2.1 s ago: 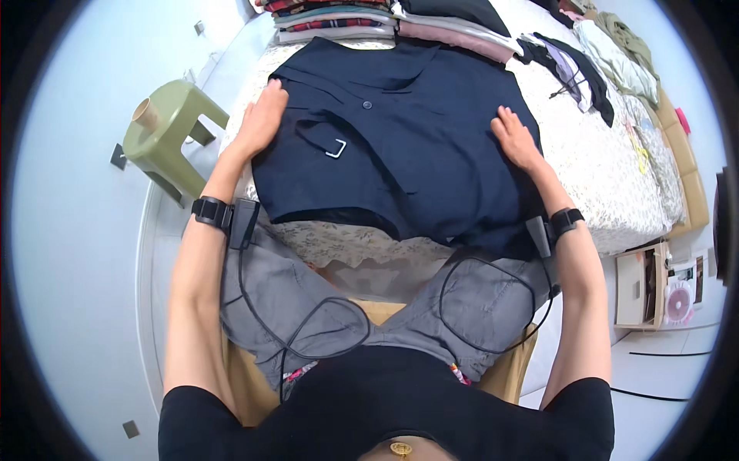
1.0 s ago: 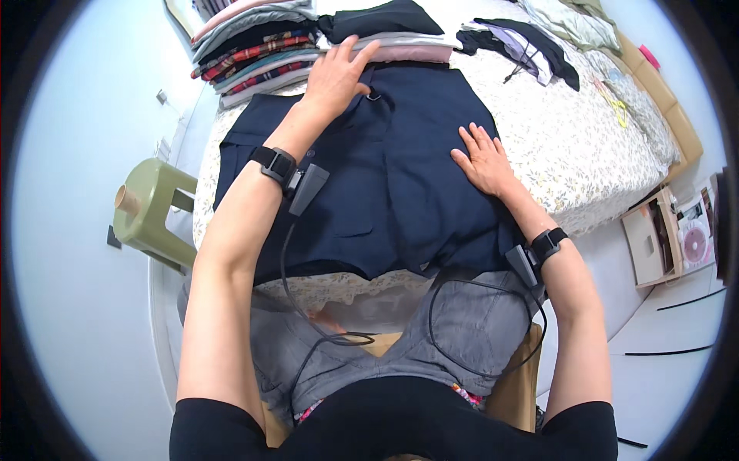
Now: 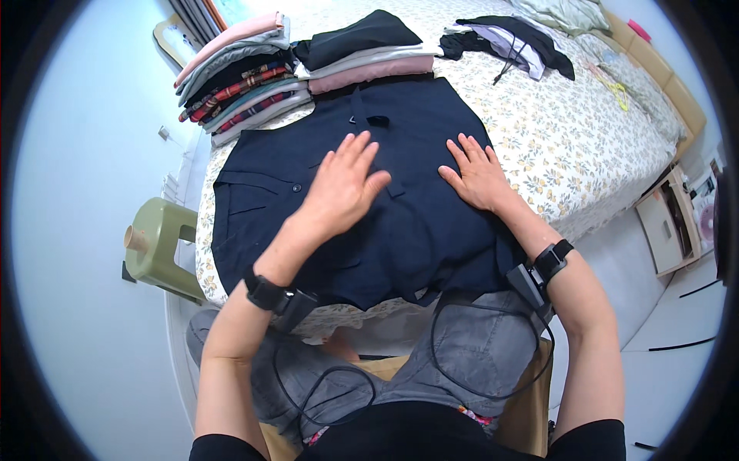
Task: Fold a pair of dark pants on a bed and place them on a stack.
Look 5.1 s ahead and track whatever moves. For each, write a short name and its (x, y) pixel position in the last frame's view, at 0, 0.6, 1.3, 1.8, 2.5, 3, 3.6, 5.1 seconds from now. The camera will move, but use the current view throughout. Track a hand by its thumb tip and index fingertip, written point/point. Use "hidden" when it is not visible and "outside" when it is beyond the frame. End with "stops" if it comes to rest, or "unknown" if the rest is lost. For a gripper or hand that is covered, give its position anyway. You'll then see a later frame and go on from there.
navy belted garment: (375, 207) (347, 208) (348, 213) (364, 207) (354, 210) (353, 206) (366, 205) (363, 227)
left hand: (381, 181)/(377, 156) (213, 231)/(211, 219) (238, 283)/(217, 259) (229, 292)/(223, 269) (235, 293)/(233, 275) (233, 295)/(231, 277) (232, 291)/(230, 273) (226, 307)/(239, 281)

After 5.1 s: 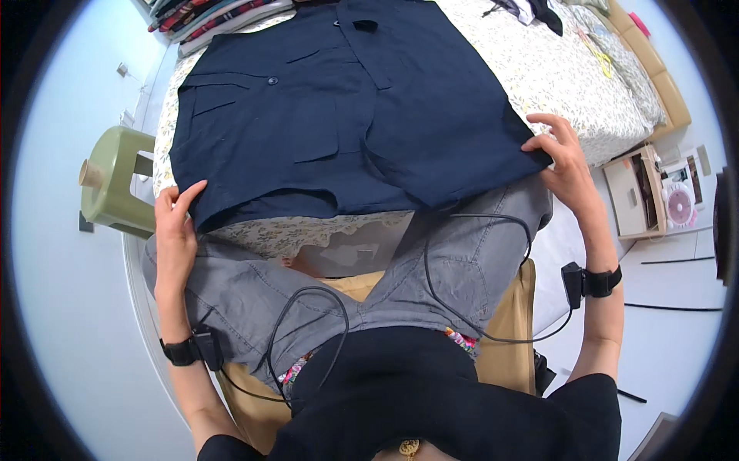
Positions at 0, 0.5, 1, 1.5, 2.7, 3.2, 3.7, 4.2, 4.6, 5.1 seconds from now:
navy belted garment: (346, 118) (325, 105) (320, 125) (317, 92) (323, 79) (319, 82) (320, 88) (309, 79) (322, 73) (325, 69)
left hand: (185, 222)/(200, 187) (195, 205)/(208, 188) (169, 251)/(183, 238) (158, 178)/(168, 168) (180, 82)/(184, 90) (188, 81)/(184, 92) (227, 80)/(219, 63) (241, 98)/(226, 77) (236, 104)/(220, 81) (258, 105)/(254, 78)
right hand: (549, 166)/(535, 150) (560, 169)/(543, 152) (579, 193)/(564, 181) (550, 84)/(539, 81) (447, 22)/(446, 28) (447, 24)/(450, 29) (432, 16)/(439, 1) (423, 38)/(426, 24) (437, 37)/(440, 28) (407, 62)/(408, 42)

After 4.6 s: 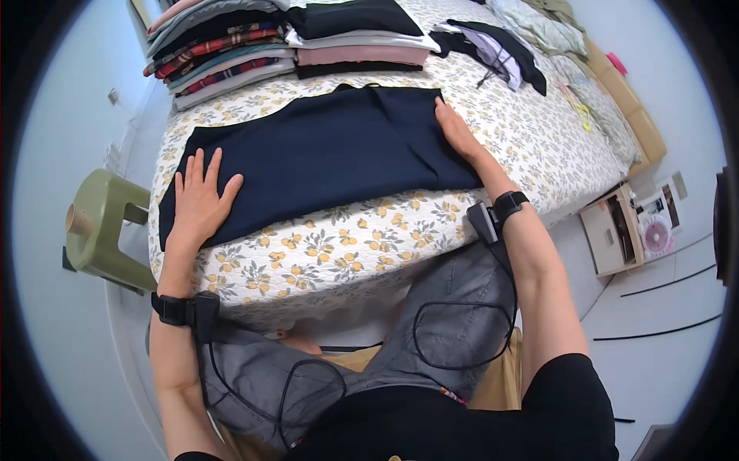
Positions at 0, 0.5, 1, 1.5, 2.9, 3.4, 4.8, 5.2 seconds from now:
navy belted garment: (323, 156) (330, 158) (322, 153) (302, 144) (324, 161) (327, 161) (277, 176) (276, 173)
left hand: (235, 181)/(217, 151) (261, 190)/(255, 157) (313, 208)/(314, 166) (314, 200)/(307, 164) (219, 166)/(206, 144) (221, 167)/(208, 146) (180, 172)/(171, 195) (177, 175)/(166, 197)
right hand: (434, 115)/(435, 101) (409, 152)/(408, 124) (374, 174)/(371, 135) (331, 196)/(328, 155) (400, 93)/(404, 77) (424, 105)/(440, 90) (339, 99)/(353, 107) (359, 139)/(362, 112)

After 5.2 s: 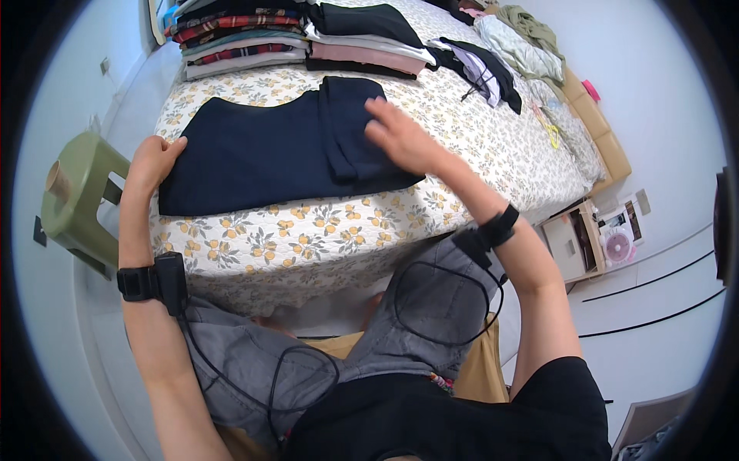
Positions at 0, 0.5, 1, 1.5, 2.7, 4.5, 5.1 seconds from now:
navy belted garment: (289, 150) (315, 151) (296, 132) (290, 142) (328, 146) (276, 145) (290, 148)
left hand: (184, 140)/(166, 161) (253, 95)/(243, 85) (367, 116)/(366, 94) (355, 158)/(354, 130) (303, 104)/(279, 111) (341, 239)/(326, 247) (205, 134)/(208, 130)
right hand: (371, 129)/(373, 107) (354, 182)/(353, 140) (343, 193)/(338, 158) (361, 175)/(365, 138) (404, 129)/(409, 114) (307, 211)/(293, 171) (345, 172)/(342, 133)

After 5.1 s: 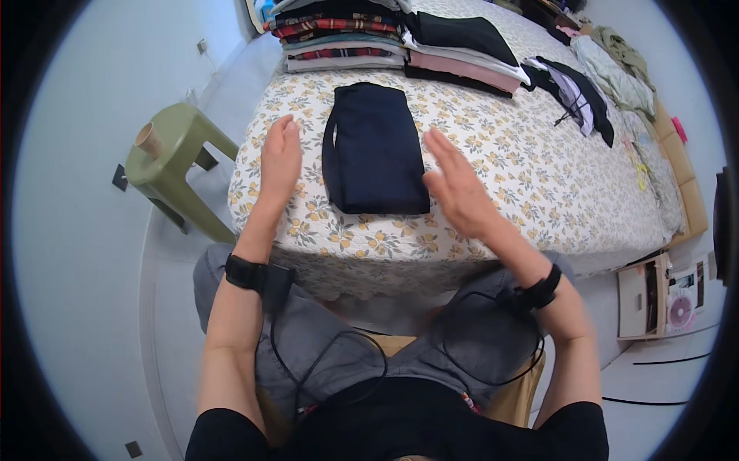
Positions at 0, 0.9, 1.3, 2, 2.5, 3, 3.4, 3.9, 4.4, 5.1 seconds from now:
navy belted garment: (375, 150) (424, 160) (430, 177) (412, 177) (410, 175) (478, 36) (456, 38) (459, 41) (455, 41) (454, 35)
left hand: (297, 126)/(300, 122) (419, 130)/(413, 128) (414, 125)/(403, 98) (329, 151)/(318, 145) (353, 158)/(351, 171) outside/(420, 2) (419, 9)/(405, 11) (447, 30)/(440, 26) (440, 33)/(431, 30) (426, 130)/(427, 112)
right hand: (424, 180)/(426, 142) (519, 118)/(497, 121) (465, 152)/(470, 119) (483, 140)/(478, 126) (460, 159)/(465, 169) (530, 37)/(523, 45) (493, 25)/(503, 33) (476, 37)/(476, 28) (477, 47)/(480, 37) (543, 131)/(549, 123)

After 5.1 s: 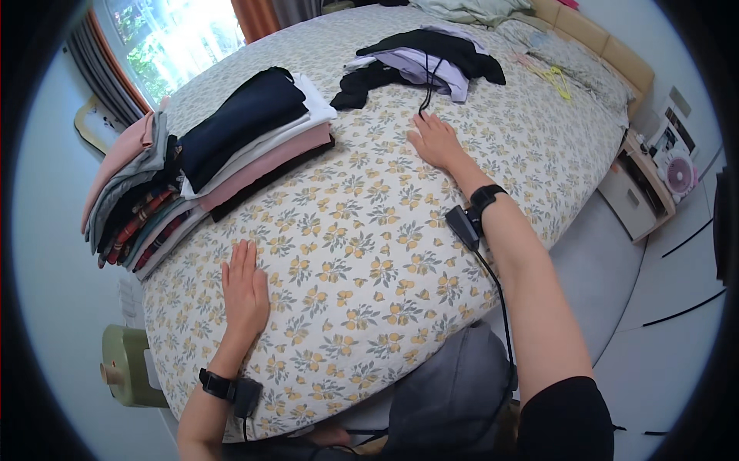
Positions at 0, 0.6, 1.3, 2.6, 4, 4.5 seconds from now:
black drawstring pants: (439, 46) (424, 52) (450, 90) (163, 323) (218, 291) (250, 305)
right hand: (410, 137)/(414, 119) (396, 200)/(379, 199) (445, 143)/(457, 125) (195, 296)/(209, 278) (319, 303)/(314, 274) (400, 109)/(409, 104)

